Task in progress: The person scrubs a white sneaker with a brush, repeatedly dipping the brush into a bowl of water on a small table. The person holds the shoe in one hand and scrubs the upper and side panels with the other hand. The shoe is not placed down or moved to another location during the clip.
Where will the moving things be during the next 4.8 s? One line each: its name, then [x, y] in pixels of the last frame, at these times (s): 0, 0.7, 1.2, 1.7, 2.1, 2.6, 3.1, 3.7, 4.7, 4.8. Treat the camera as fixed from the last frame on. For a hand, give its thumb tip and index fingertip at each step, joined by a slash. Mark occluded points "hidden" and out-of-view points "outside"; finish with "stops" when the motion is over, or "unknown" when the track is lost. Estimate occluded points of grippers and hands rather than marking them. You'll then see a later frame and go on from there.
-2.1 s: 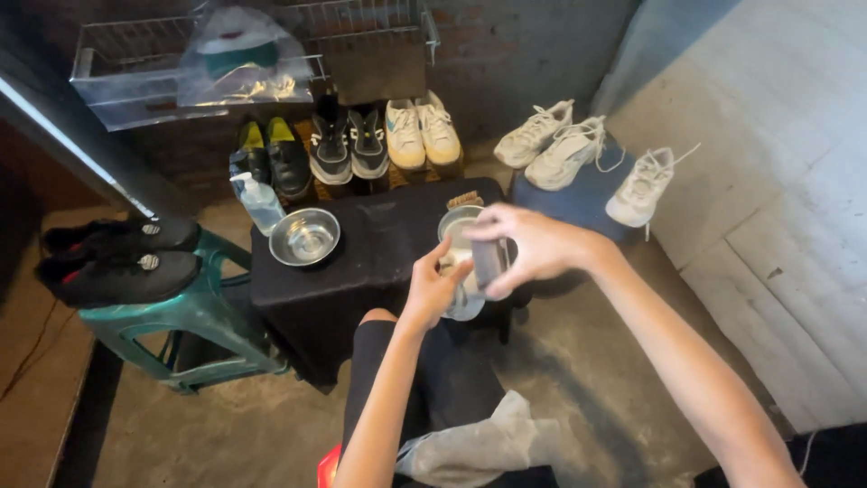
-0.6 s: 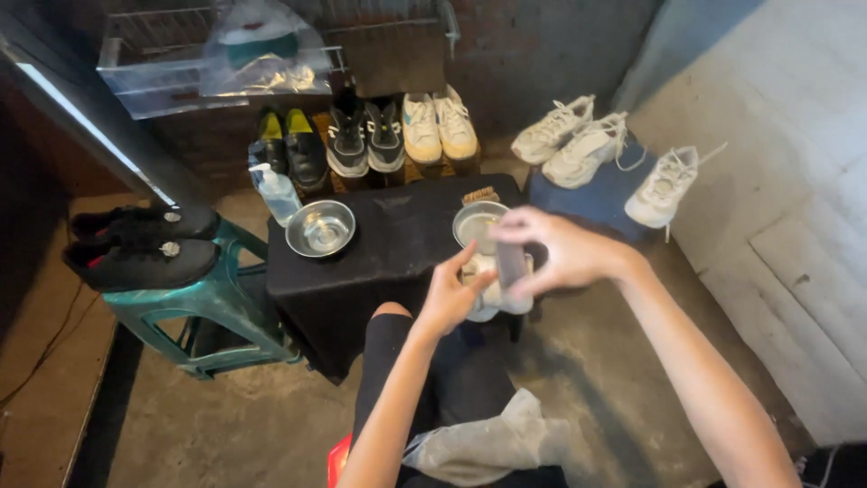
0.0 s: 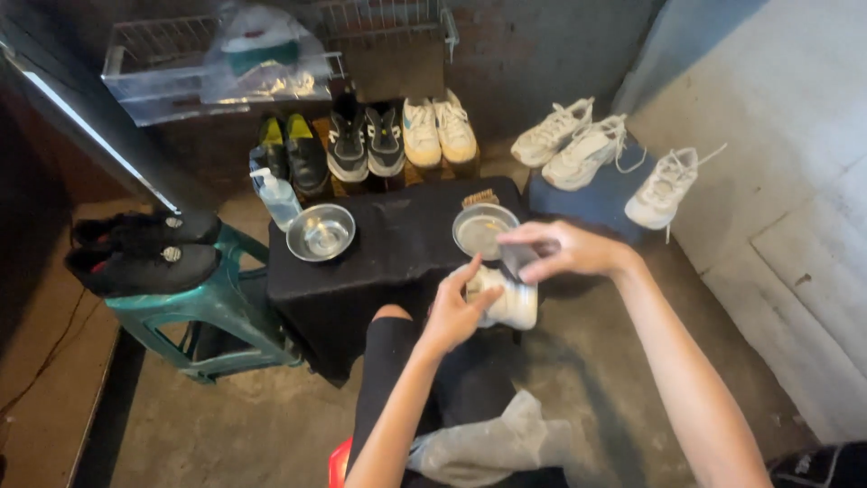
white sneaker: [504, 300] [505, 298] [506, 295] [500, 295] [508, 296] [504, 292] [503, 292] [501, 288] [490, 282] [492, 277]
dark scrubbing brush: [519, 259] [518, 249] [519, 246] [513, 268] [525, 244] [517, 241] [523, 246] [529, 236] [521, 289] [522, 282]
left hand: [502, 288]/[481, 254] [500, 288]/[481, 254] [501, 284]/[482, 251] [499, 284]/[480, 252] [504, 287]/[483, 253] [497, 282]/[479, 250] [500, 277]/[480, 248] [498, 275]/[476, 245] [503, 262]/[482, 237] [502, 255]/[479, 234]
right hand: [516, 286]/[496, 242] [505, 265]/[508, 237] [509, 270]/[504, 236] [516, 302]/[490, 243] [511, 273]/[522, 222] [505, 266]/[511, 223] [512, 282]/[512, 216] [515, 265]/[528, 210] [524, 319]/[505, 269] [519, 317]/[516, 262]

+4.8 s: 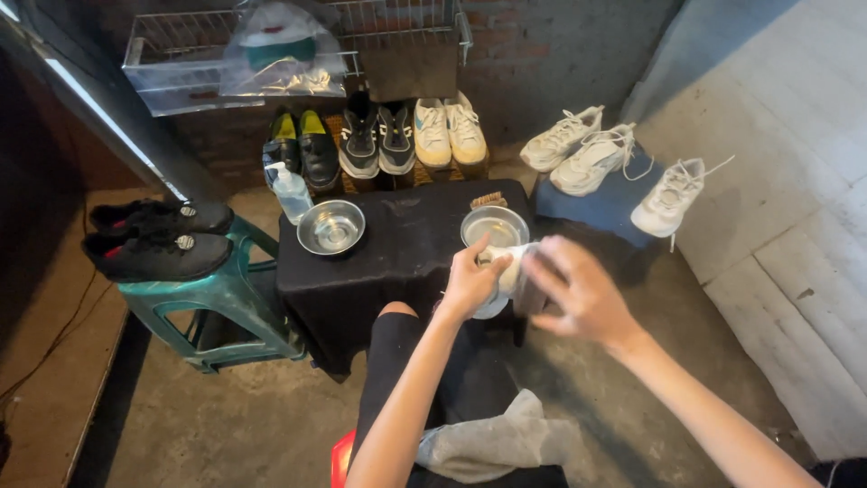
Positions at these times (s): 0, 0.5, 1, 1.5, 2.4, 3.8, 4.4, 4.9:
white sneaker: [500, 278] [500, 268] [498, 267] [496, 269] [506, 275] [513, 302] stops
dark scrubbing brush: [531, 283] [542, 266] [527, 280] [531, 276] [547, 243] [534, 253] [534, 274] [541, 259]
left hand: [511, 256]/[488, 236] [505, 246]/[479, 228] [506, 243]/[480, 226] [506, 246]/[482, 228] [509, 260]/[486, 238] [513, 292]/[496, 256] [515, 290]/[499, 258] [510, 285]/[491, 253]
right hand: [526, 318]/[525, 264] [530, 298]/[543, 247] [521, 306]/[513, 257] [528, 310]/[516, 255] [535, 283]/[537, 217] [520, 270]/[525, 241] [532, 304]/[513, 252] [534, 286]/[533, 234]

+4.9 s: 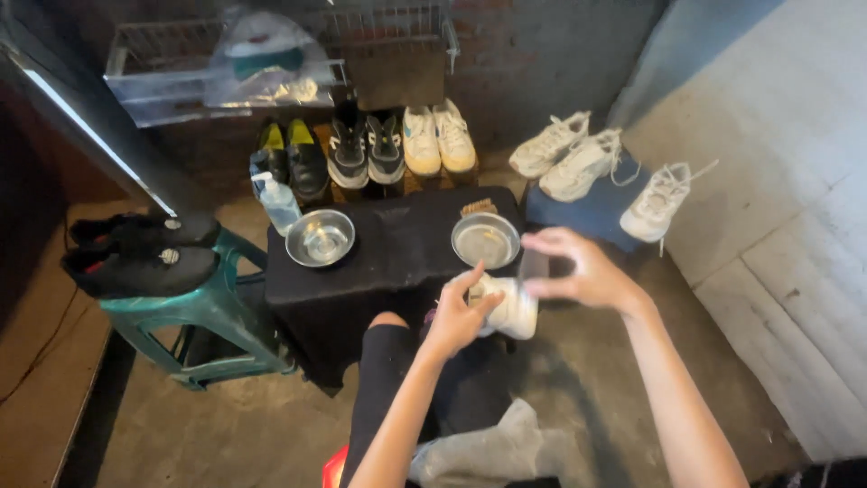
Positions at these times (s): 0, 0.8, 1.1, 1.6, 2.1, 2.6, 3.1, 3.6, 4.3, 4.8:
white sneaker: [503, 308] [498, 300] [496, 299] [491, 295] [490, 289] [499, 289] [493, 280] [498, 274] [497, 276] [492, 292]
dark scrubbing brush: [534, 268] [542, 285] [537, 289] [534, 295] [537, 268] [539, 292] [525, 305] [514, 304] [528, 300] [531, 297]
left hand: [503, 295]/[483, 262] [497, 287]/[478, 258] [494, 287]/[476, 259] [491, 279]/[470, 253] [489, 272]/[466, 248] [501, 271]/[476, 247] [494, 262]/[470, 242] [498, 260]/[473, 241] [496, 257]/[469, 240] [510, 278]/[485, 253]
right hand: [527, 296]/[525, 244] [535, 327]/[530, 252] [531, 332]/[523, 256] [525, 343]/[522, 271] [521, 302]/[535, 240] [533, 320]/[534, 275] [517, 334]/[510, 285] [503, 336]/[501, 294] [525, 321]/[519, 287] [533, 344]/[516, 270]

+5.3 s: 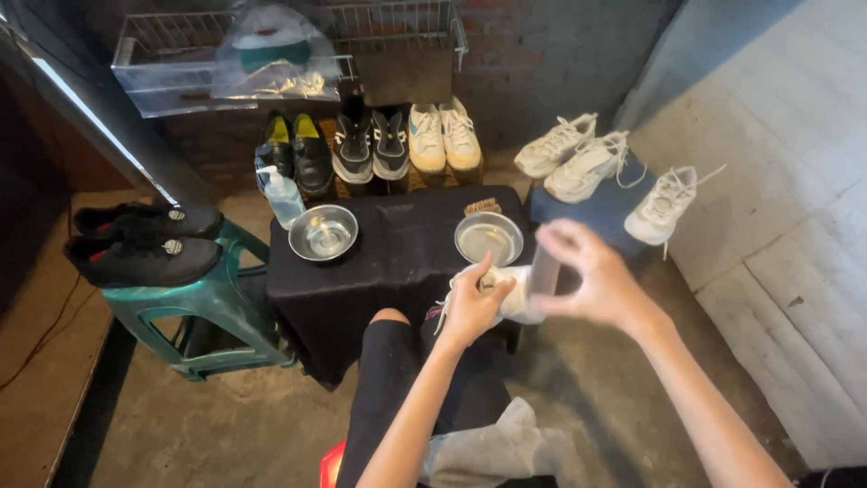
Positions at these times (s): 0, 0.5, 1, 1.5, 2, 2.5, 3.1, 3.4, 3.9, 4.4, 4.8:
white sneaker: [504, 294] [511, 296] [496, 291] [492, 289] [496, 278] [507, 297] [496, 291] [495, 294] [508, 302] [503, 311] [506, 320]
dark scrubbing brush: [546, 268] [549, 258] [529, 279] [530, 305] [525, 304] [543, 249] [532, 294] [534, 303] [543, 251] [537, 256] [536, 272]
left hand: [514, 281]/[493, 254] [516, 282]/[494, 254] [508, 281]/[489, 256] [507, 276]/[488, 250] [498, 261]/[476, 241] [515, 283]/[493, 256] [512, 282]/[491, 256] [512, 280]/[493, 253] [513, 293]/[493, 262] [510, 304]/[493, 271] [515, 321]/[497, 283]
right hand: [536, 310]/[538, 236] [535, 295]/[549, 223] [526, 320]/[518, 245] [546, 347]/[512, 284] [526, 347]/[516, 299] [532, 274]/[541, 221] [542, 343]/[516, 271] [544, 357]/[518, 289] [535, 282]/[536, 229] [522, 288]/[531, 232] [520, 295]/[526, 259]

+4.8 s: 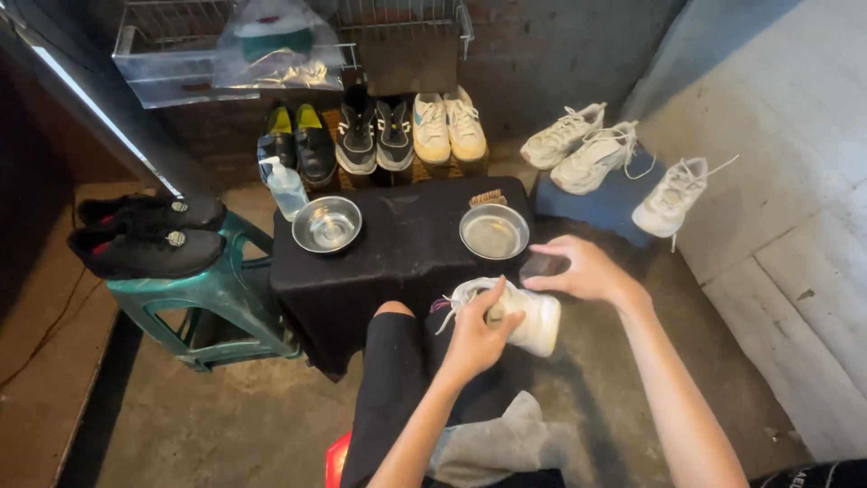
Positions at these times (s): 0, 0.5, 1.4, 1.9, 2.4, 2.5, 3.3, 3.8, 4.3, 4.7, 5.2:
white sneaker: [512, 314] [498, 283] [484, 269] stops
dark scrubbing brush: [543, 266] [543, 251] [511, 290] [524, 257] [516, 269] [533, 240] [516, 277] [506, 290] [531, 252] [509, 291] [522, 265]
left hand: [521, 315]/[503, 277] [507, 264]/[480, 241] [486, 233]/[465, 216] [491, 232]/[477, 207] [500, 251]/[465, 212] [506, 257]/[470, 213] [497, 246]/[468, 213] [498, 246]/[468, 213] [503, 249]/[469, 213] [498, 252]/[468, 216] [499, 255]/[467, 217]
right hand: [526, 289]/[533, 252] [526, 291]/[532, 217] [515, 327]/[496, 296] [506, 285]/[520, 228] [507, 297]/[501, 251] [514, 269]/[534, 210] [514, 303]/[505, 277] [507, 319]/[493, 295] [515, 277]/[533, 230] [503, 318]/[493, 292] [509, 289]/[523, 242]

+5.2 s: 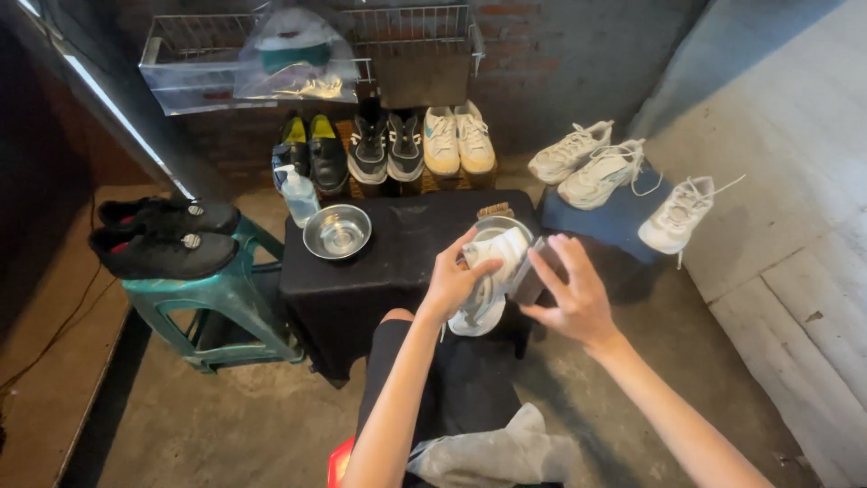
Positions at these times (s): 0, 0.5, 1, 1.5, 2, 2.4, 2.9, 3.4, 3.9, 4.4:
white sneaker: [488, 279] [504, 297] [517, 311] [491, 301] [483, 290] [485, 294] [487, 277] [504, 281] [500, 271] [500, 268]
dark scrubbing brush: [530, 275] [543, 277] [558, 253] [490, 250] [457, 253] [456, 255] [462, 236] stops
gray cloth: [497, 451] [497, 451] [497, 451] [497, 451] [497, 451] [497, 451] [497, 451] [539, 380] [528, 298] [535, 301]
left hand: [506, 265]/[476, 227] [522, 302]/[496, 257] [525, 325]/[504, 272] [489, 311]/[464, 269] [478, 305]/[454, 264] [481, 307]/[459, 265] [485, 281]/[456, 247] [505, 286]/[473, 251] [510, 280]/[474, 243] [501, 268]/[466, 241]
right hand: [515, 299]/[530, 253] [543, 315]/[528, 250] [542, 282]/[546, 233] [474, 273]/[486, 229] [448, 278]/[452, 233] [448, 279]/[449, 235] [479, 406]/[465, 383] [551, 350]/[556, 322] [521, 300]/[524, 283] [543, 293]/[555, 274]

